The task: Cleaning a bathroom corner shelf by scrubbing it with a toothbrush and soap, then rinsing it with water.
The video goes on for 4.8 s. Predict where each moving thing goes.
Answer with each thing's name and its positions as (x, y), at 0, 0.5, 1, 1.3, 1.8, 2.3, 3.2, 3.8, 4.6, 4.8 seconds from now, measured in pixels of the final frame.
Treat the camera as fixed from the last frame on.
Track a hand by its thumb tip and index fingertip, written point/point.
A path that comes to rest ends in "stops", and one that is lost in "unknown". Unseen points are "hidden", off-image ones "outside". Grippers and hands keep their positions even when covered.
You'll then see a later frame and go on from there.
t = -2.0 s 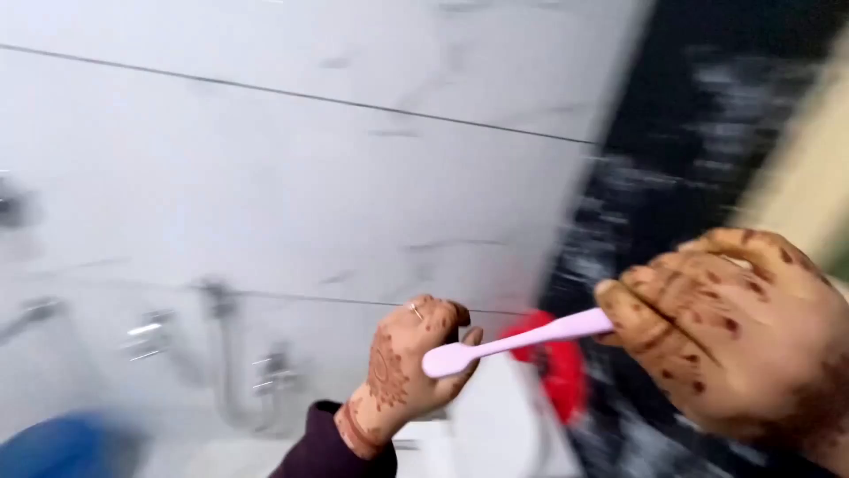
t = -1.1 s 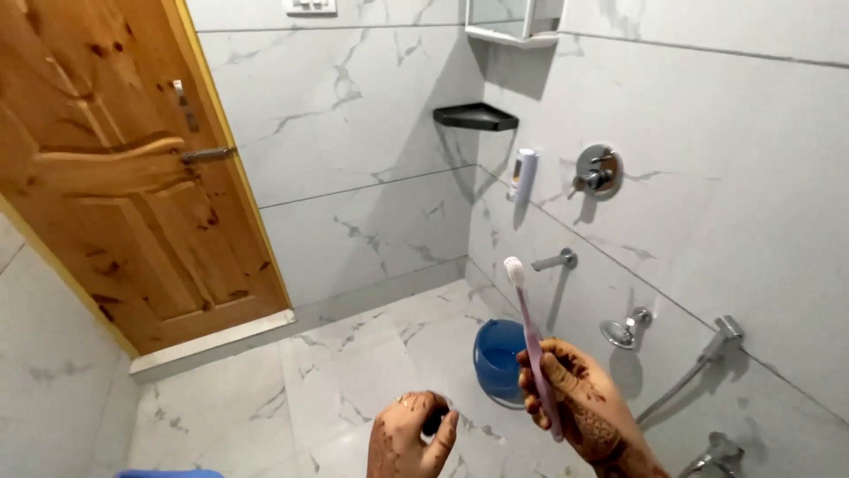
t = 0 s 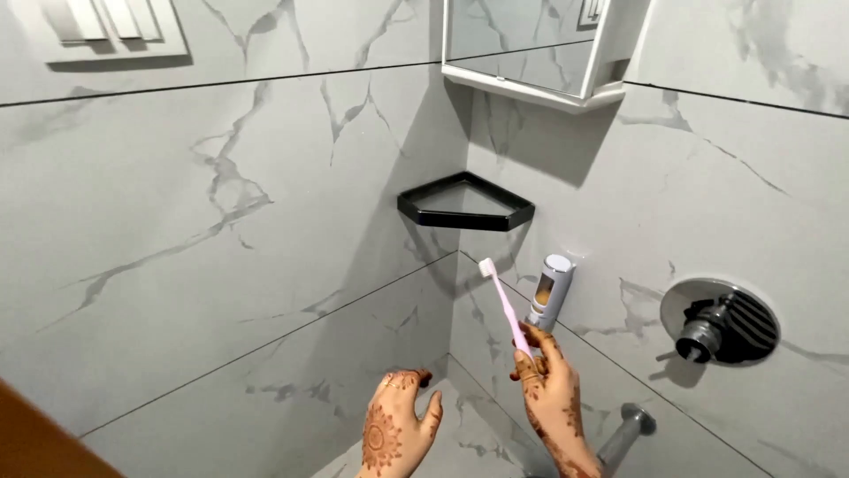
pink toothbrush: (512, 320) (484, 222) (473, 180) (477, 169) (483, 163) (532, 146) (554, 118) (560, 114) (499, 184) (477, 201)
left hand: (435, 392)/(429, 380) (428, 219)/(408, 187) (538, 141)/(536, 101) (542, 136)/(533, 92) (538, 130)/(532, 85) (472, 111)/(466, 61) (539, 129)/(532, 84) (540, 125)/(529, 84) (444, 180)/(429, 152) (435, 225)/(413, 195)
right hand: (520, 352)/(520, 326) (490, 240)/(490, 225) (490, 207)/(486, 213) (495, 197)/(491, 206) (501, 195)/(497, 191) (550, 129)/(550, 129) (570, 118)/(576, 122) (568, 114)/(577, 122) (495, 194)/(505, 185) (480, 208)/(484, 209)

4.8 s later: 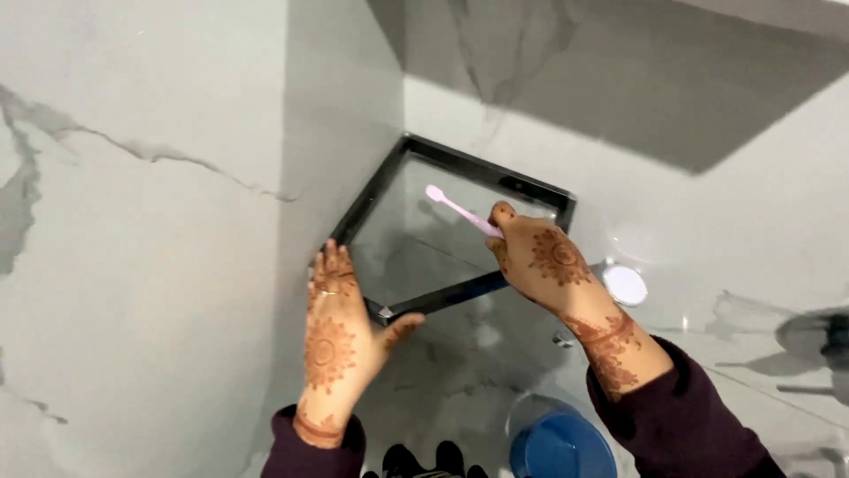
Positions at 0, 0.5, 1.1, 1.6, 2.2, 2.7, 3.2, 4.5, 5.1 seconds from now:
pink toothbrush: (480, 223) (459, 231) (465, 236) (451, 234) (639, 424) (553, 392) (536, 376) (539, 367) (554, 385)
left hand: (425, 319)/(338, 249) (426, 319)/(327, 265) (428, 315)/(334, 262) (428, 318)/(335, 263) (536, 373)/(535, 347) (566, 345)/(549, 306) (536, 347)/(526, 316) (560, 332)/(550, 311) (568, 335)/(561, 311)
right hand: (491, 239)/(502, 243) (476, 242)/(470, 244) (485, 249)/(480, 251) (467, 244)/(473, 261) (646, 428)/(631, 414) (560, 390)/(547, 385) (546, 378)/(530, 374) (547, 370)/(530, 361) (563, 390)/(543, 381)

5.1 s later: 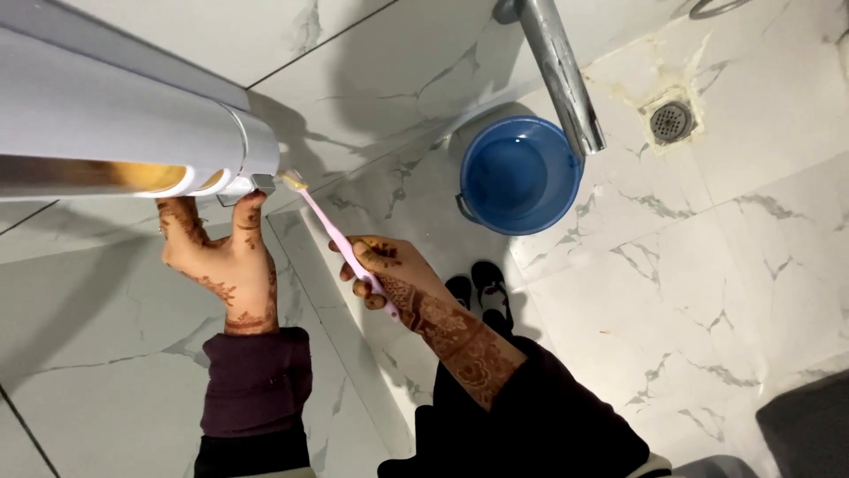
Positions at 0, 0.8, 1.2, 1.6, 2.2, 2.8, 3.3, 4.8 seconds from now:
pink toothbrush: (344, 246) (239, 472) outside outside outside outside outside outside
left hand: (253, 182)/(180, 166) outside outside outside outside outside outside outside
right hand: (352, 250)/(334, 248) outside/(250, 417) unknown

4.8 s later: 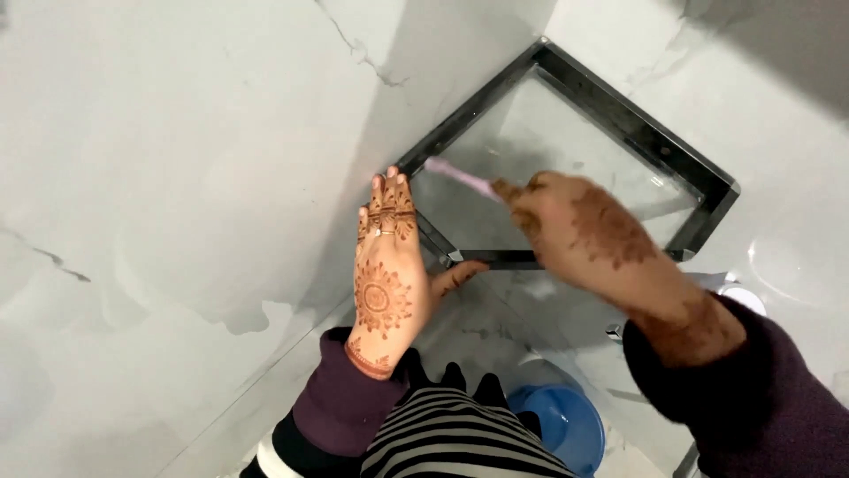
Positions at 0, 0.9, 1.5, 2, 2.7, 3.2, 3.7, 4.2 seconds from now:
pink toothbrush: (487, 189) (491, 192) (523, 191) (612, 172) (570, 228) (567, 197) (556, 250) (664, 258)
left hand: (487, 267)/(396, 176) (483, 274)/(399, 182) (479, 273)/(399, 184) (479, 277)/(399, 185) (481, 272)/(403, 184) (484, 270)/(406, 182) stops
right hand: (516, 218)/(491, 184) (550, 220)/(500, 182) (570, 232)/(526, 186) (656, 210)/(618, 165) (644, 281)/(585, 224) (628, 254)/(575, 192) (620, 303)/(566, 247) (726, 282)/(726, 292)

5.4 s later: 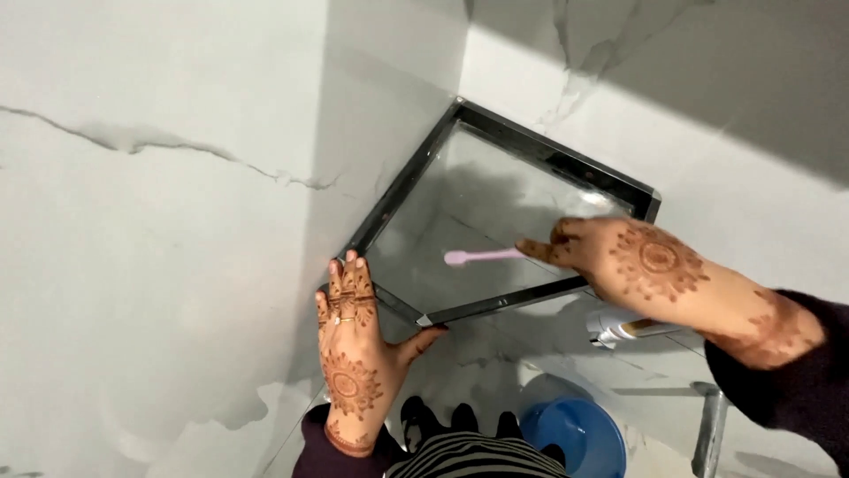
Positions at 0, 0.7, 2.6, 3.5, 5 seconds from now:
pink toothbrush: (513, 252) (558, 196) (650, 197) (526, 135) (438, 214)
right hand: (591, 265)/(530, 241) (617, 228)/(568, 200) (735, 202)/(680, 168) (552, 151)/(522, 138) (434, 239)/(437, 263)

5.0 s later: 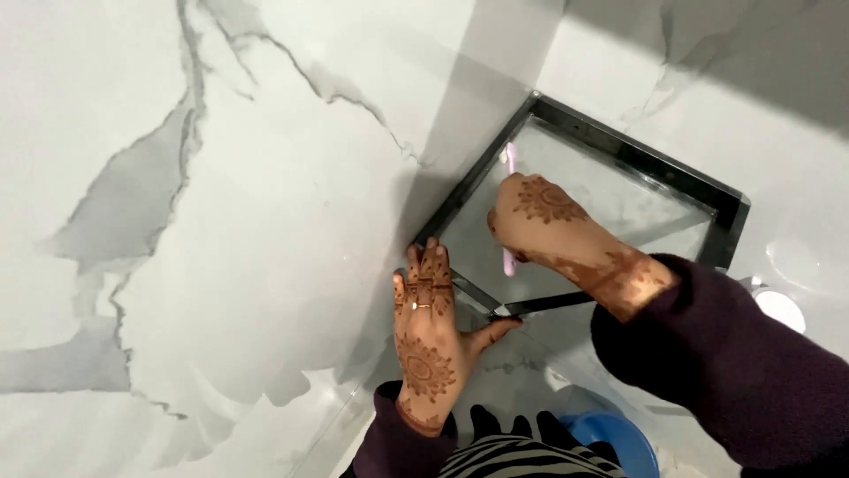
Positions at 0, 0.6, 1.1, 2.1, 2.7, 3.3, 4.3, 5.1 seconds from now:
pink toothbrush: (509, 206) (527, 170) (563, 224) (564, 227) (591, 202) (583, 199) (603, 201) (573, 217)
left hand: (521, 320)/(437, 250) (522, 321)/(439, 252) (523, 321)/(443, 251) (513, 317)/(438, 249) (511, 313)/(438, 249) (508, 312)/(437, 248) (523, 318)/(442, 239) (563, 287)/(482, 202)
right hand: (502, 232)/(505, 256) (513, 203)/(517, 222) (598, 244)/(567, 197) (585, 244)/(558, 207) (606, 217)/(579, 184) (601, 219)/(575, 192) (614, 215)/(642, 230) (583, 224)/(596, 242)

